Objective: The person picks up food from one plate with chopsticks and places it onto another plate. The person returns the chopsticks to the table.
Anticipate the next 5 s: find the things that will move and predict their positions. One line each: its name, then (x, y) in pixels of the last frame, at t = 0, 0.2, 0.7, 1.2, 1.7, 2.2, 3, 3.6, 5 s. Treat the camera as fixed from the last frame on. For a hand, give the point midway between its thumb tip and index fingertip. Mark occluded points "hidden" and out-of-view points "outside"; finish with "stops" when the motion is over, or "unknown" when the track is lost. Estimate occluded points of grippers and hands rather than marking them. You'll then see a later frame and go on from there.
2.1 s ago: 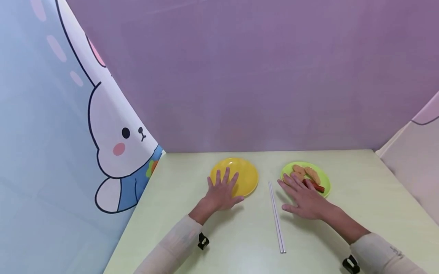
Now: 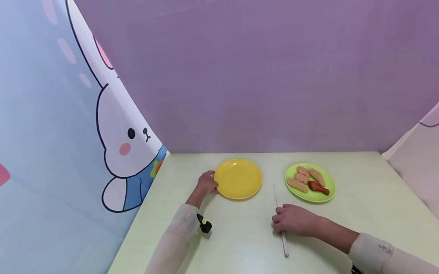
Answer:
pair of white chopsticks: hidden (282, 220) (280, 209) (285, 187) (287, 185) (289, 185) (314, 169) (330, 173) (332, 176)

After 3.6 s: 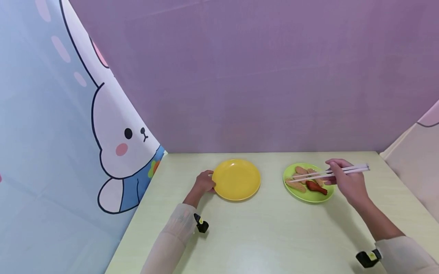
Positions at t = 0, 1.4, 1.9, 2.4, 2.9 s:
long tan chicken piece: (296, 185) (294, 181) (293, 180) (294, 178) (286, 174)

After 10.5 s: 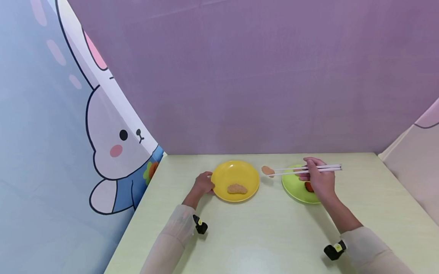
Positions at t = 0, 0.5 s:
pair of white chopsticks: (305, 170) (291, 172)
small tan nugget: (268, 171) (257, 174)
right hand: (305, 160) (291, 161)

